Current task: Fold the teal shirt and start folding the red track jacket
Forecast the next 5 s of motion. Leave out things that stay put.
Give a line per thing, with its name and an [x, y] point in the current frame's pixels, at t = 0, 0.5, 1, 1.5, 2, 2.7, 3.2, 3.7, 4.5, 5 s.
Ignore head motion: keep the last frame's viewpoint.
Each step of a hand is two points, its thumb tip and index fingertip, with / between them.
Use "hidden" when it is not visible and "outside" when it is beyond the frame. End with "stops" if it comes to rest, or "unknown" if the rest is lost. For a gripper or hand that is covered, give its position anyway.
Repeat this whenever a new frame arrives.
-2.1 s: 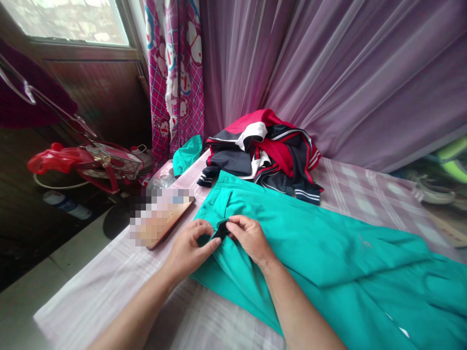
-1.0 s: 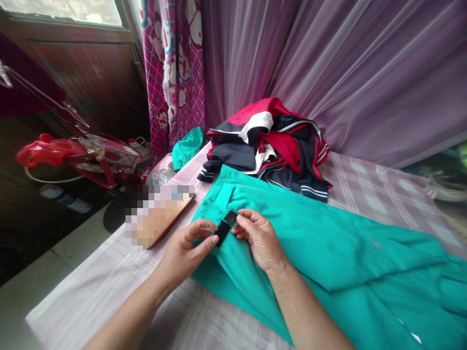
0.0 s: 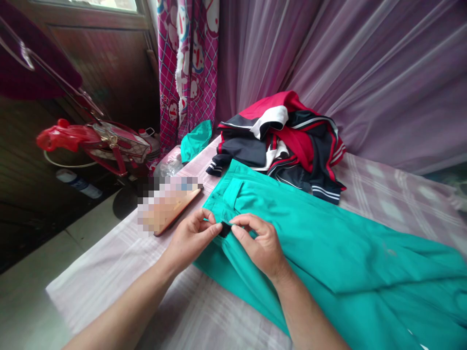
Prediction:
teal long-sleeved shirt: [332, 258] [332, 259] [332, 261] [333, 264] [335, 266] [334, 262] [330, 267] [331, 272] [341, 270] [339, 270]
left hand: [229, 224]/[213, 227] [226, 222]/[212, 224] [228, 228]/[220, 215] [231, 234]/[227, 233] [221, 226]/[223, 216] [230, 235]/[233, 221] [231, 235]/[233, 223] [216, 214]/[217, 214] stops
right hand: [234, 226]/[229, 229] [230, 234]/[224, 237] [232, 228]/[229, 234] [238, 221]/[237, 230] [243, 217]/[241, 224] [247, 214]/[246, 202] [232, 197]/[231, 181] [237, 197]/[236, 181] [272, 200]/[273, 190] [272, 209]/[270, 200]

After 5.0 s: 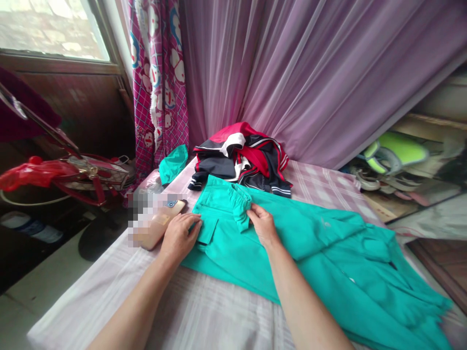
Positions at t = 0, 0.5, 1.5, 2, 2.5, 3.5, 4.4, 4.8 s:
teal long-sleeved shirt: [293, 241] [293, 241] [293, 239] [295, 238] [294, 239] [293, 240] [283, 249] [283, 247]
left hand: [202, 223]/[202, 223] [197, 233]/[205, 220] [232, 250]/[236, 230] [235, 264]/[241, 261] [235, 260]/[239, 260] [223, 243]/[219, 220] [237, 218]/[232, 203] [237, 218]/[233, 203]
right hand: [245, 210]/[243, 204] [244, 213]/[242, 207] [242, 217]/[236, 211] [242, 216]/[237, 209] [242, 216]/[237, 210] [234, 221]/[228, 215] [283, 219]/[284, 209] [312, 219]/[317, 213]

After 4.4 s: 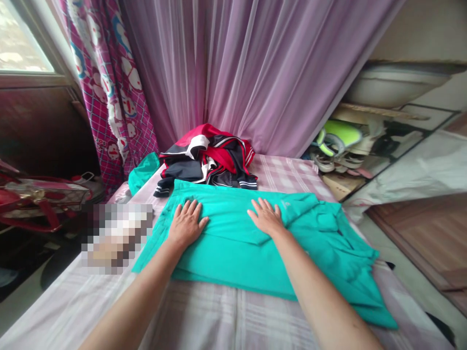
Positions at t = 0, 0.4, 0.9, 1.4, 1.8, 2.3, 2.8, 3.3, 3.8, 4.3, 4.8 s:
left hand: [207, 217]/[202, 204] [207, 218]/[203, 204] [210, 218]/[206, 204] [249, 227]/[246, 212] [264, 243]/[265, 227] [263, 243]/[263, 226] [219, 222]/[212, 206] [221, 221]/[212, 206] [219, 222]/[212, 206] [219, 200]/[209, 189] [214, 196]/[200, 186]
right hand: [250, 210]/[253, 201] [276, 206]/[281, 200] [246, 218]/[250, 207] [255, 212]/[255, 203] [291, 211]/[294, 204] [272, 217]/[271, 208] [251, 226]/[251, 214] [269, 225]/[272, 215] [240, 227]/[242, 214] stops

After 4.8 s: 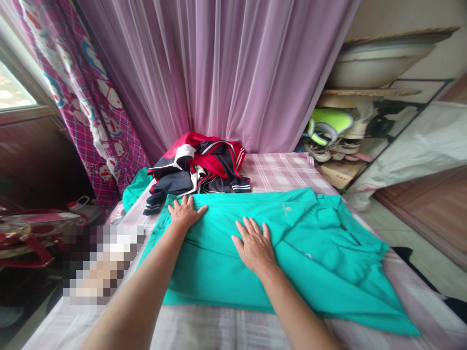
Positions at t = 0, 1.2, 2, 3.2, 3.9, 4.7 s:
teal long-sleeved shirt: [248, 248] [249, 248] [250, 247] [251, 249] [248, 243] [244, 239]
left hand: [207, 206]/[192, 196] [211, 230]/[203, 215] [213, 229]/[205, 214] [200, 233]/[198, 221] [153, 258]/[145, 251] [155, 269]/[143, 270]
right hand: [234, 235]/[235, 222] [232, 232]/[236, 218] [265, 222]/[269, 212] [247, 240]/[248, 225] [181, 199]/[179, 195] [173, 195]/[172, 191]

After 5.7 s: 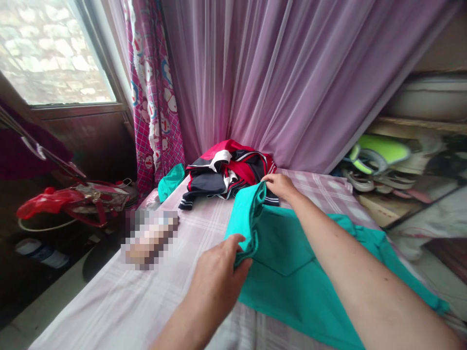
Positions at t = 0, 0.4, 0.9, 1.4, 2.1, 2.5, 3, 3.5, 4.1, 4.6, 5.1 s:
teal long-sleeved shirt: [306, 262] [316, 267] [319, 270] [322, 271] [323, 272] [312, 274] [303, 274] [260, 243] [266, 247] [266, 260] [265, 253]
left hand: [244, 263]/[245, 244] [308, 302]/[302, 286] [324, 294]/[321, 292] [330, 304]/[320, 300] [274, 251]/[273, 240] [253, 202]/[249, 202] [260, 209]/[253, 206] [216, 243]/[204, 236] [218, 261]/[211, 238] [214, 290]/[207, 253] [274, 284]/[270, 254]
right hand: [266, 184]/[259, 182] [298, 206]/[290, 204] [300, 205]/[292, 198] [278, 220]/[275, 210] [281, 225]/[281, 216] [360, 230]/[375, 228] [349, 224]/[352, 227] [265, 179]/[266, 162] [326, 245]/[326, 237] [319, 264]/[321, 275] [318, 263]/[323, 256]

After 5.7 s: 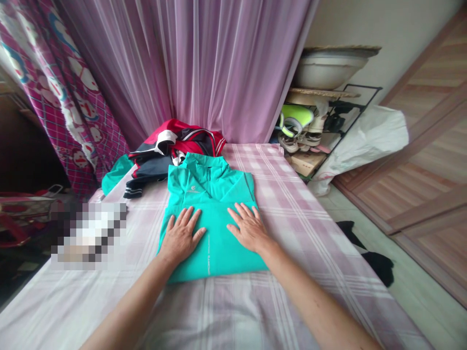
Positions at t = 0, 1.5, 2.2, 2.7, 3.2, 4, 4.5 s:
teal long-sleeved shirt: [213, 216] [216, 217] [214, 216] [218, 228] [219, 200] [216, 195] [215, 196]
left hand: [205, 228]/[201, 211] [161, 285]/[177, 246] [162, 268]/[177, 249] [148, 242]/[143, 262] [178, 168]/[176, 175] [183, 186]/[176, 177] [181, 190]/[173, 181]
right hand: [228, 225]/[228, 209] [271, 269]/[259, 239] [270, 263]/[260, 244] [280, 246]/[269, 239] [251, 169]/[247, 177] [244, 182]/[250, 179] [243, 186]/[250, 183]

